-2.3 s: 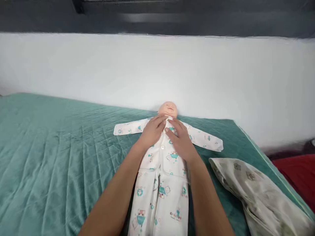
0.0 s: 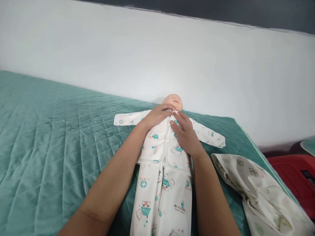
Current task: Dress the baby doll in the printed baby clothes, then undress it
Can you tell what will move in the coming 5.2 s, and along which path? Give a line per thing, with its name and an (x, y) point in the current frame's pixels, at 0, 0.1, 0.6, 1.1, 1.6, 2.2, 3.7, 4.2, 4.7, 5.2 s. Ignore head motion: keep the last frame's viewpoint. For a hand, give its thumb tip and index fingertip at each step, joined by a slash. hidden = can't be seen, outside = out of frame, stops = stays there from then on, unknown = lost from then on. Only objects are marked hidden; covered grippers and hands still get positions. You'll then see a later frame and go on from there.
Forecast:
left hand: (172, 112)/(178, 112) (173, 113)/(177, 113) (174, 114)/(181, 116) (167, 114)/(175, 109) (172, 114)/(174, 113) (174, 113)/(176, 112) (171, 121)/(174, 124) (171, 122)/(173, 124) (172, 125)/(171, 125) (172, 130)/(174, 134)
right hand: (171, 121)/(171, 112) (171, 121)/(171, 112) (174, 120)/(177, 114) (173, 120)/(171, 108) (174, 119)/(173, 111) (173, 120)/(173, 110) (175, 130)/(175, 126) (172, 138)/(171, 125) (172, 138)/(173, 126) (177, 137)/(178, 131)

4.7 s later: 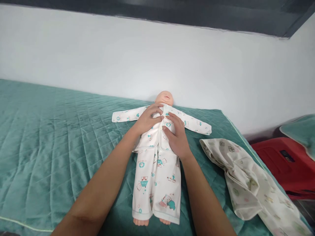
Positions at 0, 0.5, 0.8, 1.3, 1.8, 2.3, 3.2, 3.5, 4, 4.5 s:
printed baby shirt: (160, 128) (162, 128) (161, 128) (160, 128) (159, 128) (159, 128) (160, 128) (162, 125) (163, 123) (167, 124)
left hand: (163, 116)/(162, 116) (163, 120)/(165, 123) (160, 125)/(162, 129) (159, 131)/(162, 130) (159, 130)/(162, 129) (160, 131)/(163, 129) (160, 128)/(158, 129) (161, 127)/(166, 127) (163, 128)/(163, 121) (152, 120)/(150, 115)
right hand: (164, 127)/(164, 116) (168, 125)/(168, 121) (164, 128)/(166, 128) (162, 130)/(165, 128) (161, 129)/(166, 128) (163, 128)/(169, 123) (164, 130)/(166, 120) (167, 126)/(168, 121) (165, 126)/(168, 124) (182, 120)/(184, 123)

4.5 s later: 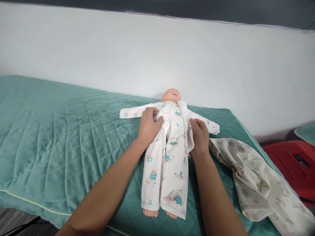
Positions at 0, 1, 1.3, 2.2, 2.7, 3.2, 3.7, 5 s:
printed baby shirt: (175, 121) (168, 122) (168, 121) (169, 123) (169, 123) (170, 123) (171, 124) (153, 128)
left hand: (160, 118)/(158, 112) (149, 112)/(147, 114) (130, 109)/(132, 108) (144, 110)/(148, 104) (147, 114)/(145, 105) (146, 114)/(147, 104) (145, 114)/(147, 105) (142, 114)/(142, 106)
right hand: (191, 118)/(193, 121) (188, 121)/(189, 114) (188, 123)/(186, 113) (184, 125)/(187, 111) (186, 121)/(189, 111) (187, 118)/(188, 111) (193, 122)/(192, 112) (158, 107)/(155, 105)

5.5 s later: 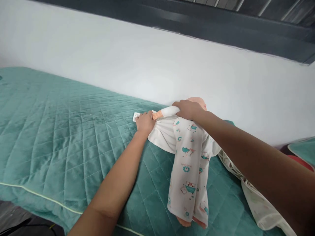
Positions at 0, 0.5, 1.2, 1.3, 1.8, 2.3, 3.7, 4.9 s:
baby doll: (193, 138) (190, 138) (185, 138) (185, 138) (185, 138) (185, 138) (179, 140) (175, 136)
printed baby shirt: (164, 133) (163, 134) (163, 133) (166, 133) (218, 143) (220, 145) (227, 141) (227, 143)
left hand: (154, 116)/(152, 116) (153, 115)/(153, 113) (151, 116)/(153, 113) (151, 116)/(153, 112) (155, 118)/(156, 111) (158, 119)/(158, 111) (204, 127)/(201, 127) (203, 125)/(202, 123)
right hand: (178, 113)/(174, 109) (172, 116)/(168, 112) (202, 122)/(203, 119) (202, 129)/(204, 123) (200, 128)/(202, 122) (202, 131)/(202, 125) (209, 127)/(207, 124) (211, 128)/(209, 127)

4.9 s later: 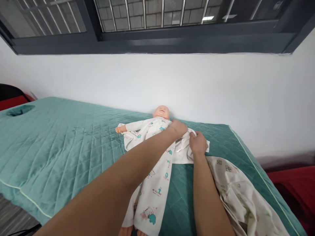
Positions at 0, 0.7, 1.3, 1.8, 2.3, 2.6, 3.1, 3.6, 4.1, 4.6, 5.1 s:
baby doll: (156, 144) (145, 140) (146, 144) stops
printed baby shirt: (185, 148) (178, 144) (182, 146) stops
printed baby pants: (153, 180) (153, 180) (153, 180) (153, 180) (153, 180) (153, 180) (137, 178) (138, 183) (138, 187) (137, 192) (137, 192)
left hand: (181, 131)/(184, 129) (169, 122)/(172, 118) (172, 128)/(175, 125) (170, 131)/(170, 126) (145, 120)/(148, 119) (145, 123)/(145, 121) (151, 129)/(150, 128) (145, 137)/(143, 137) (133, 150)/(132, 148) (132, 152)/(131, 150) (132, 153)/(129, 152)
right hand: (192, 133)/(193, 133) (195, 131)/(194, 131) (194, 133)/(193, 128) (194, 133)/(195, 129) (193, 132)/(195, 130) (189, 127)/(188, 123) (149, 140)/(156, 125) (147, 141)/(155, 141) (153, 148)/(157, 151) (154, 161)/(158, 165) (153, 161)/(164, 170)

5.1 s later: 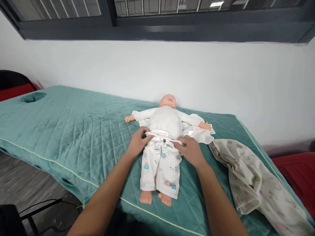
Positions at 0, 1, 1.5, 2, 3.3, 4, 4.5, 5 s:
printed baby pants: (161, 165) (165, 154) (166, 158) (165, 161) (163, 170) (155, 235) hidden hidden
left hand: (152, 135)/(149, 134) (159, 126)/(157, 126) (160, 137)/(156, 142) (159, 139)/(156, 142) (154, 186)/(159, 161) outside/(143, 216) unknown
right hand: (172, 141)/(182, 149) (175, 135)/(181, 141) (178, 137)/(182, 140) (175, 153)/(184, 164) (162, 186)/(171, 183) (168, 235)/(181, 233) unknown

